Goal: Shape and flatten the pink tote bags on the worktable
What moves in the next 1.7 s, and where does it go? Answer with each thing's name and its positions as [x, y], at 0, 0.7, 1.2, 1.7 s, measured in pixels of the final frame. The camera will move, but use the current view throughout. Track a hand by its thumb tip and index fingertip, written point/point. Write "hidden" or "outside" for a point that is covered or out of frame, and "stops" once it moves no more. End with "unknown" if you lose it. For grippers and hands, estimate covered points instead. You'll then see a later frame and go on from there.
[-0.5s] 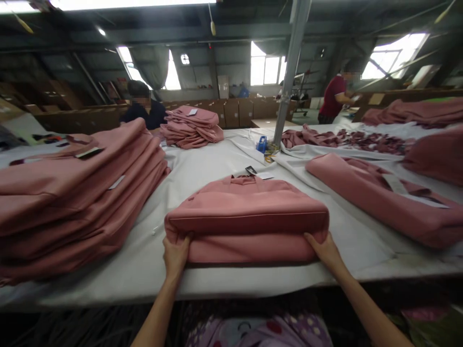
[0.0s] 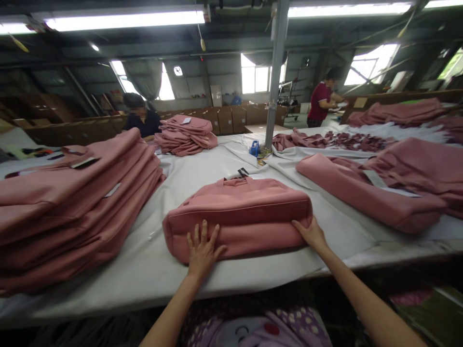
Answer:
pink tote bag with hang tags: [239, 218] [237, 219] [229, 219] [240, 216]
left hand: [221, 246]/[215, 228] [239, 224]/[249, 218] [240, 246]/[252, 236] [245, 244]/[252, 232]
right hand: [294, 221]/[309, 216] [263, 255]/[256, 237] [261, 255]/[258, 242] [294, 210]/[278, 205]

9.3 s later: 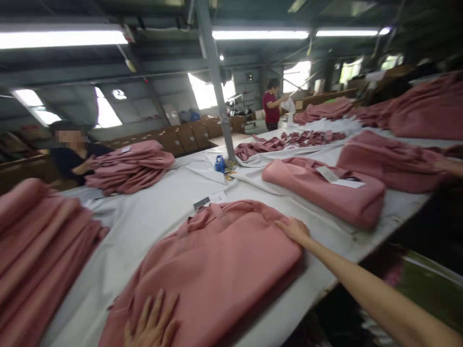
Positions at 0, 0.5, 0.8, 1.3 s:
pink tote bag with hang tags: [213, 275] [226, 274] [229, 270] [236, 280]
left hand: [167, 326]/[173, 298] [159, 322]/[154, 297] [136, 321]/[105, 320] [134, 335]/[103, 331]
right hand: [276, 222]/[285, 226] [281, 226]/[287, 217] [281, 227]/[289, 219] [287, 235]/[297, 228]

